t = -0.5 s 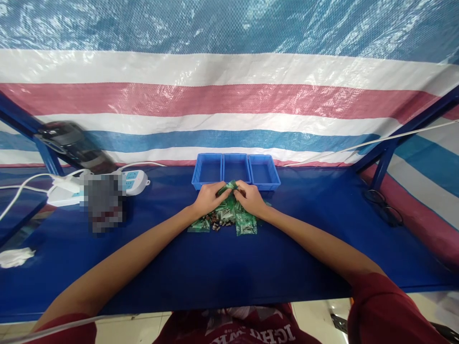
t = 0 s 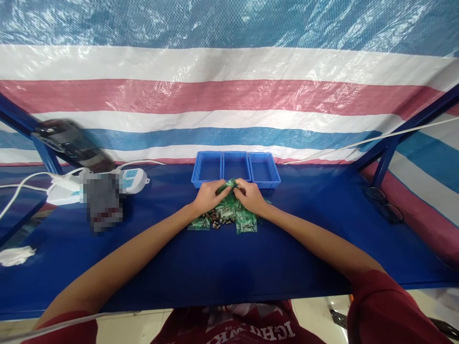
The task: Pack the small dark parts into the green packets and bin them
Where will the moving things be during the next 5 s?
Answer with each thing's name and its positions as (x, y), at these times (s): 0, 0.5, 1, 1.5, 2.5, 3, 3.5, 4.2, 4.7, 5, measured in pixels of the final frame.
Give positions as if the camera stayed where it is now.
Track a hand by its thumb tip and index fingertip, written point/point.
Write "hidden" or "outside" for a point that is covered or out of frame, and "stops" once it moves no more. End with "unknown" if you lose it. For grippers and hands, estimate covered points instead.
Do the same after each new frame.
left hand: (231, 189)/(223, 194) (231, 189)/(223, 194) (231, 188)/(223, 194) (230, 188)/(223, 193) (230, 188)/(222, 194) (231, 187)/(221, 193) (228, 186)/(222, 193) (230, 188)/(229, 186) (229, 188)/(219, 194) (230, 189)/(228, 186)

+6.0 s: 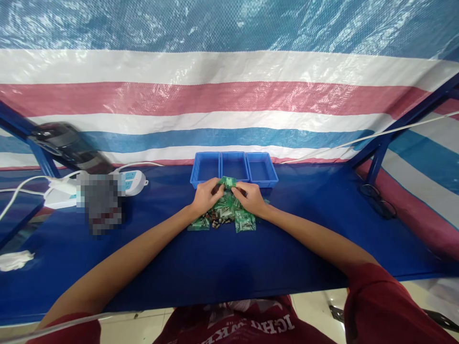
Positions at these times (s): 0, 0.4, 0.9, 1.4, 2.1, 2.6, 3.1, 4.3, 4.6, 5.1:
left hand: (223, 186)/(222, 188) (226, 187)/(224, 186) (227, 189)/(226, 187) (223, 189)/(222, 192) (227, 189)/(218, 196) stops

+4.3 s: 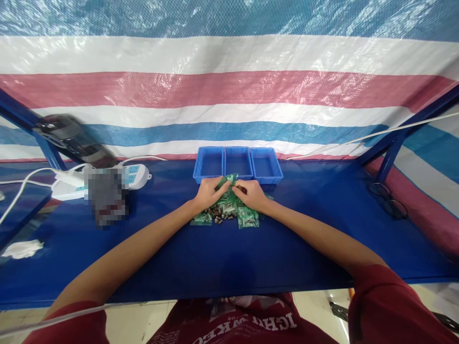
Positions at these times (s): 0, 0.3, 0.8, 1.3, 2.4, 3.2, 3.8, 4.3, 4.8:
left hand: (230, 183)/(220, 191) (230, 183)/(219, 192) (230, 183)/(220, 191) (230, 182)/(219, 191) (230, 182)/(227, 182) (229, 182)/(227, 183) stops

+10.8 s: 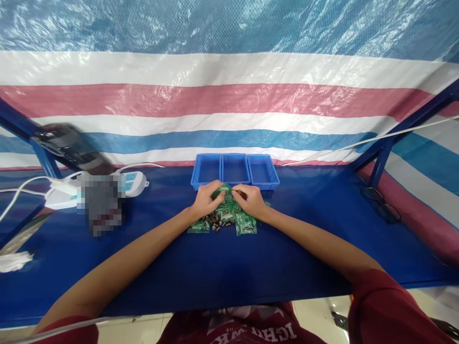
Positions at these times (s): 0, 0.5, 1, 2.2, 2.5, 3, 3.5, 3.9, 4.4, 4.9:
small green plastic packet: (225, 189) (226, 189) (228, 185) (235, 172) stops
small green plastic packet: hidden hidden hidden hidden hidden (234, 199) (232, 188) (229, 186) stops
left hand: (225, 191)/(226, 193) (224, 190)/(227, 190) (227, 190)/(226, 188) (220, 188)/(217, 175) (219, 187)/(218, 176) (218, 186)/(220, 180) (228, 191)/(226, 175) (228, 191)/(226, 191) (226, 190)/(223, 197) (227, 190)/(223, 197)
right hand: (233, 192)/(231, 195) (234, 192)/(231, 194) (233, 192)/(235, 196) (241, 175)/(237, 171) (231, 195)/(231, 193) (228, 197)/(232, 197) (240, 182)/(241, 184) (236, 187)/(237, 184) (234, 188)/(239, 192) (235, 188)/(242, 194)

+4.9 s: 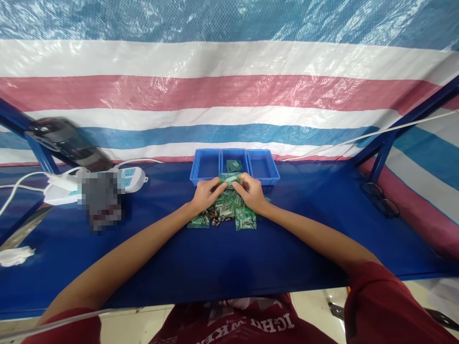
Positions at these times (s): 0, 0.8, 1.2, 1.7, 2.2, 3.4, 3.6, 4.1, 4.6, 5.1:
small green plastic packet: (229, 179) (228, 181) (228, 185) (228, 185) (227, 188) stops
left hand: (227, 185)/(222, 192) (224, 184)/(224, 179) (223, 185)/(226, 183) stops
right hand: (234, 183)/(241, 189) (237, 182)/(232, 181) (244, 178)/(233, 181) (239, 181)/(235, 181) (237, 182)/(234, 182) (234, 185)/(232, 184) (235, 184)/(233, 184) (236, 182)/(234, 182) (237, 181)/(235, 181) (234, 184)/(232, 185)

